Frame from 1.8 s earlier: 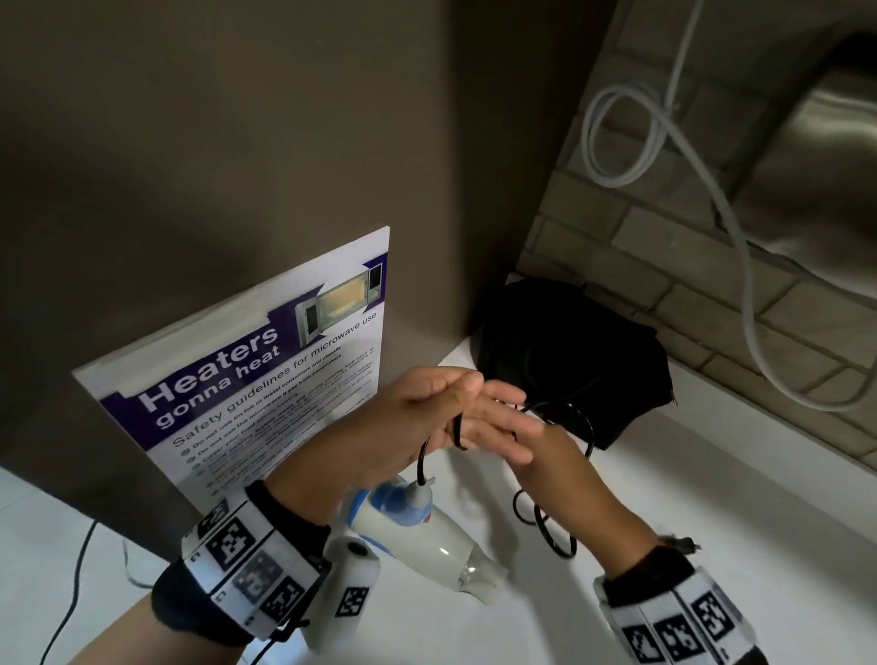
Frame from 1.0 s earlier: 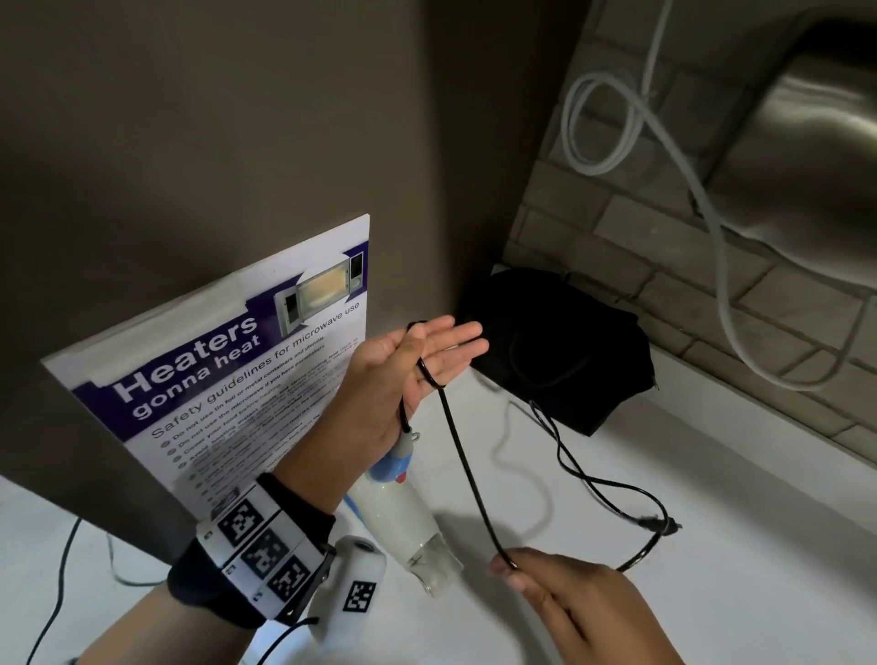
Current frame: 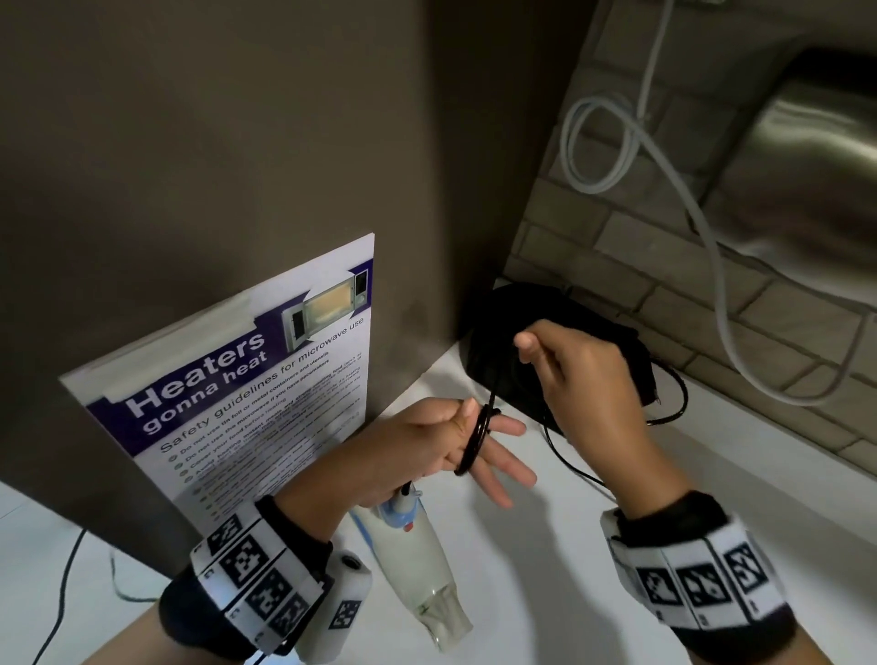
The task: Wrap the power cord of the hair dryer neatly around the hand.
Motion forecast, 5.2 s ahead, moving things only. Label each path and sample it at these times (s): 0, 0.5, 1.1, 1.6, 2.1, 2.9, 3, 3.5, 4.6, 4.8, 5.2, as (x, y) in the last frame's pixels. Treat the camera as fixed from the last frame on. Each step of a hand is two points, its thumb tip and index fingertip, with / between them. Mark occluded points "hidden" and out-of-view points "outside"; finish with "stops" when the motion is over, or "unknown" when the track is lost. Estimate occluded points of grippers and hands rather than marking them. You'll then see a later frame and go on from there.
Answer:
white and blue hair dryer: (410, 555) (412, 556) (420, 551) (416, 560) (416, 560) (416, 554) (411, 555) (407, 558) (412, 561) (411, 562) (406, 537)
black power cord: (478, 433) (461, 428) (454, 419) (479, 424) (475, 426) (456, 400) (470, 391) (488, 417) (497, 424) (495, 416) (461, 386)
left hand: (482, 400)/(523, 430) (469, 384)/(496, 373) (467, 381)/(475, 359) (480, 379)/(523, 412) (489, 407)/(518, 417) (454, 355)/(490, 371) (448, 349)/(488, 391) (478, 384)/(480, 416) (476, 402)/(479, 398) (466, 376)/(470, 397) (440, 346)/(442, 360)
right hand: (518, 333)/(527, 363) (470, 477)/(474, 476) (530, 519)/(526, 527) (504, 358)/(507, 369) (489, 441)/(465, 457) (547, 545)/(535, 517) (547, 503)/(541, 511) (497, 433)/(486, 393) (507, 357)/(489, 393) (504, 360)/(481, 391) (505, 448)/(499, 471)

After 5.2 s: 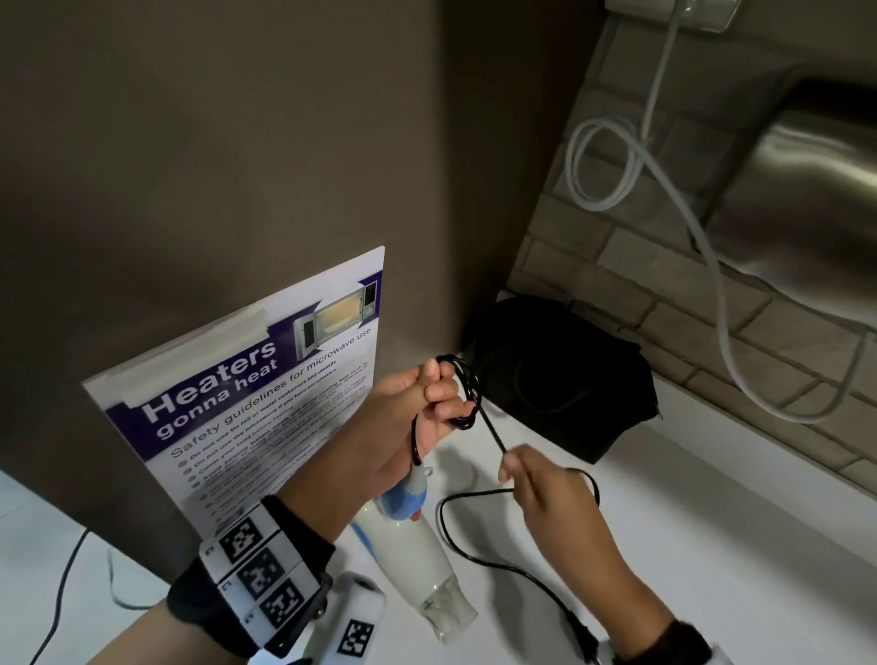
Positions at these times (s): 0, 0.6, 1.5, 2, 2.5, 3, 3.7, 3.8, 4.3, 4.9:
white and blue hair dryer: (410, 547) (421, 546) (421, 565) (425, 549) (424, 512) (429, 515) (426, 523) (425, 521) (427, 519) (424, 526)
black power cord: (466, 398) (484, 420) (493, 428) (492, 413) (462, 371) (468, 396) (484, 408) (488, 412) stops
left hand: (446, 358)/(448, 371) (486, 375)/(499, 400) (476, 385)/(478, 415) (467, 368)/(472, 399) (437, 336)/(454, 358) (465, 344)/(475, 375) (487, 373)/(496, 423) (481, 369)/(497, 425) (477, 363)/(486, 392) (474, 362)/(475, 397)
right hand: (508, 460)/(502, 482) (557, 468)/(552, 480) (513, 385)/(488, 399) (517, 401)/(493, 408) (498, 545)/(489, 506) (521, 448)/(502, 438) (588, 308)/(571, 313) (576, 314)/(568, 326) (550, 387)/(547, 404) (502, 387)/(493, 394)

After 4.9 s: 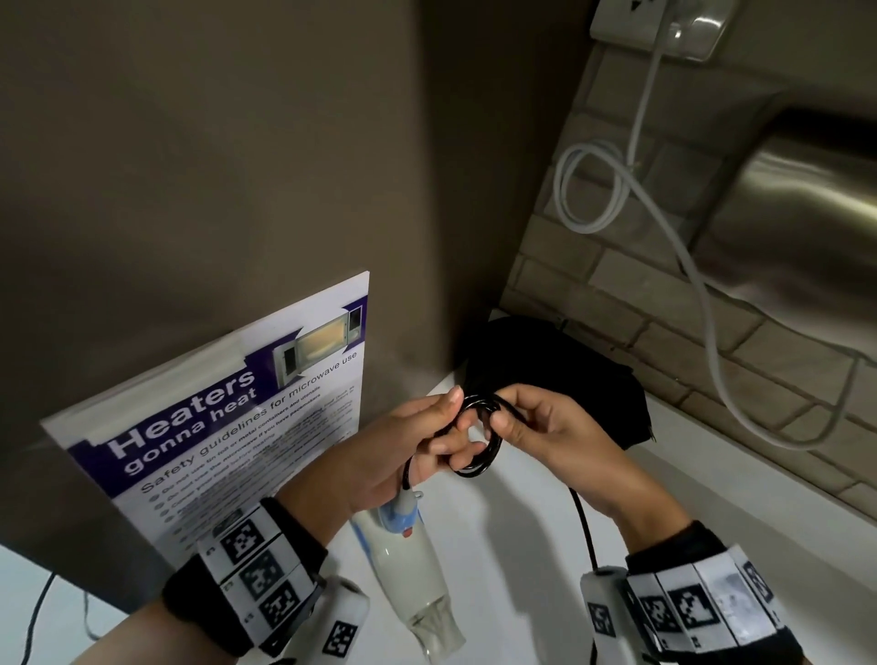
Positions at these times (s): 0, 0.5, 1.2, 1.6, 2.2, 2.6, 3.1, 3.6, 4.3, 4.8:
black power cord: (478, 436) (448, 398) (452, 413) (468, 422) (476, 431) (480, 438) (445, 402) (469, 433) (477, 456) (479, 454)
left hand: (460, 388)/(461, 425) (421, 365)/(434, 383) (459, 384)/(474, 401) (457, 388)/(491, 435) (456, 383)/(467, 417) (463, 397)/(463, 424) (419, 365)/(429, 383) (464, 383)/(479, 421) (466, 385)/(467, 440) (477, 406)/(471, 438)
right hand: (489, 414)/(480, 421) (507, 492)/(479, 479) (538, 510)/(513, 494) (531, 335)/(523, 344) (495, 389)/(469, 420) (500, 390)/(503, 435) (506, 517)/(487, 505) (489, 501)/(489, 512) (472, 401)/(482, 440) (491, 407)/(482, 441)

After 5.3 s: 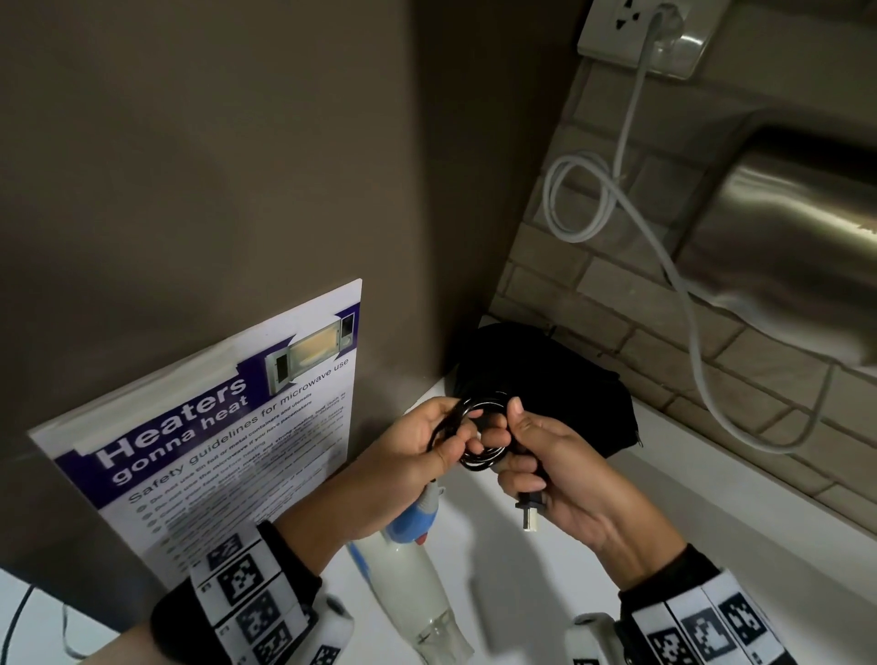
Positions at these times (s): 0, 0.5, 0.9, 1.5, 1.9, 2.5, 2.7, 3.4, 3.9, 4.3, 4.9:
black power cord: (478, 431) (481, 436) (468, 447) (479, 457) (480, 458) (476, 455) (475, 456) (475, 452) (475, 451) (472, 444) (463, 447)
left hand: (464, 440)/(482, 422) (461, 433)/(474, 449) (442, 425)/(447, 452) (460, 428)/(467, 458) (456, 427)/(464, 427) (456, 423)/(461, 426) (452, 423)/(457, 422) (453, 411)/(462, 425) (448, 413)/(456, 443) (459, 415)/(450, 451) (459, 405)/(443, 436)
right hand: (507, 400)/(491, 424) (510, 401)/(505, 434) (491, 424)/(471, 442) (495, 382)/(480, 396) (488, 395)/(498, 403) (477, 417)/(485, 431) (479, 421)/(487, 435) (463, 466)/(456, 457) (544, 387)/(541, 381) (528, 510)/(530, 506) (521, 466)/(528, 453)

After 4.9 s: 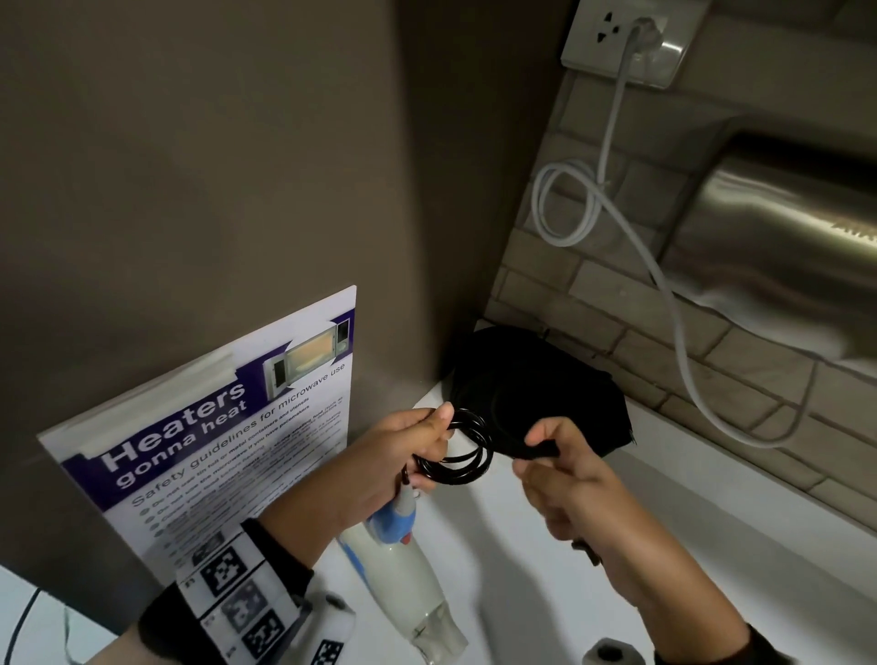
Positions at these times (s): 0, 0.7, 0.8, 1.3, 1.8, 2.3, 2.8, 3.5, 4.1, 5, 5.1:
white and blue hair dryer: (396, 570) (392, 579) (393, 576) (390, 579) (393, 588) (396, 588) (396, 588) (400, 590) (401, 595) (412, 575) (413, 574)
black power cord: (458, 447) (464, 460) (469, 455) (471, 452) (473, 457) (476, 446) (473, 439) (476, 440) (485, 432) (468, 415) (463, 412)
left hand: (453, 406)/(438, 436) (479, 438)/(468, 459) (471, 440)/(460, 451) (461, 425)/(461, 453) (464, 423)/(453, 460) (458, 415)/(456, 455) (454, 412)/(456, 449) (462, 415)/(455, 447) (468, 414)/(463, 431) (492, 404)/(498, 409) (493, 406)/(499, 409)
right hand: (514, 465)/(521, 451) (485, 451)/(492, 480) (491, 445)/(495, 473) (500, 438)/(494, 464) (544, 438)/(548, 463) (517, 407)/(505, 412) (507, 411)/(489, 414) (478, 432)/(470, 423) (479, 439)/(471, 408) (494, 450)/(461, 467) (486, 442)/(455, 464)

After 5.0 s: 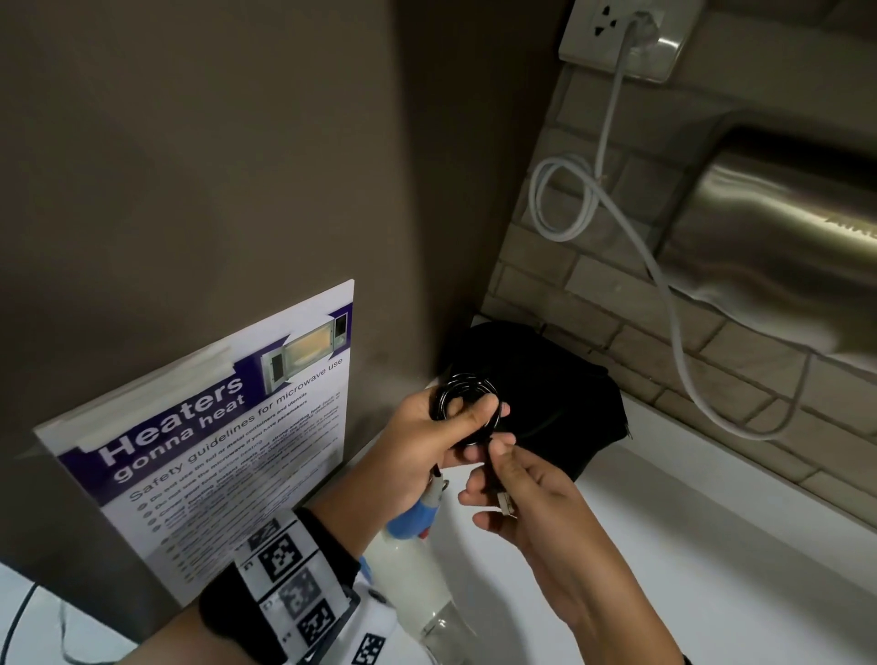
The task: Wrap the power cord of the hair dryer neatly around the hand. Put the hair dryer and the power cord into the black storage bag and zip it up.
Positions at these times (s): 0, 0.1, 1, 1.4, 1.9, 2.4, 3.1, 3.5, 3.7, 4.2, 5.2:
white and blue hair dryer: (411, 568) (412, 567) (414, 558) (413, 561) (407, 564) (425, 566) outside outside outside outside outside
black power cord: (466, 409) (461, 406) (464, 402) (475, 411) (492, 436) (540, 457) (556, 599) (554, 601) (555, 601) (562, 594) hidden
black storage bag: (534, 392) (534, 392) (534, 392) (534, 392) (534, 392) (534, 392) (534, 392) (534, 392) (534, 392) (534, 392) (493, 427)
left hand: (490, 398)/(496, 403) (491, 400)/(496, 403) (489, 383)/(494, 389) (484, 383)/(498, 395) (462, 399)/(490, 418) (441, 535)/(438, 506) (504, 627)/(478, 609) (503, 629)/(481, 604) (500, 626)/(479, 604) (476, 419)/(484, 416) (474, 395)/(467, 383)
right hand: (492, 443)/(460, 461) (484, 435)/(453, 458) (461, 469)/(438, 479) (488, 461)/(485, 458) (511, 429)/(499, 433) (552, 471)/(533, 472) (561, 606)/(555, 637) (566, 627)/outside (567, 627)/(576, 655) (493, 638)/(502, 602) (486, 520)/(495, 479)

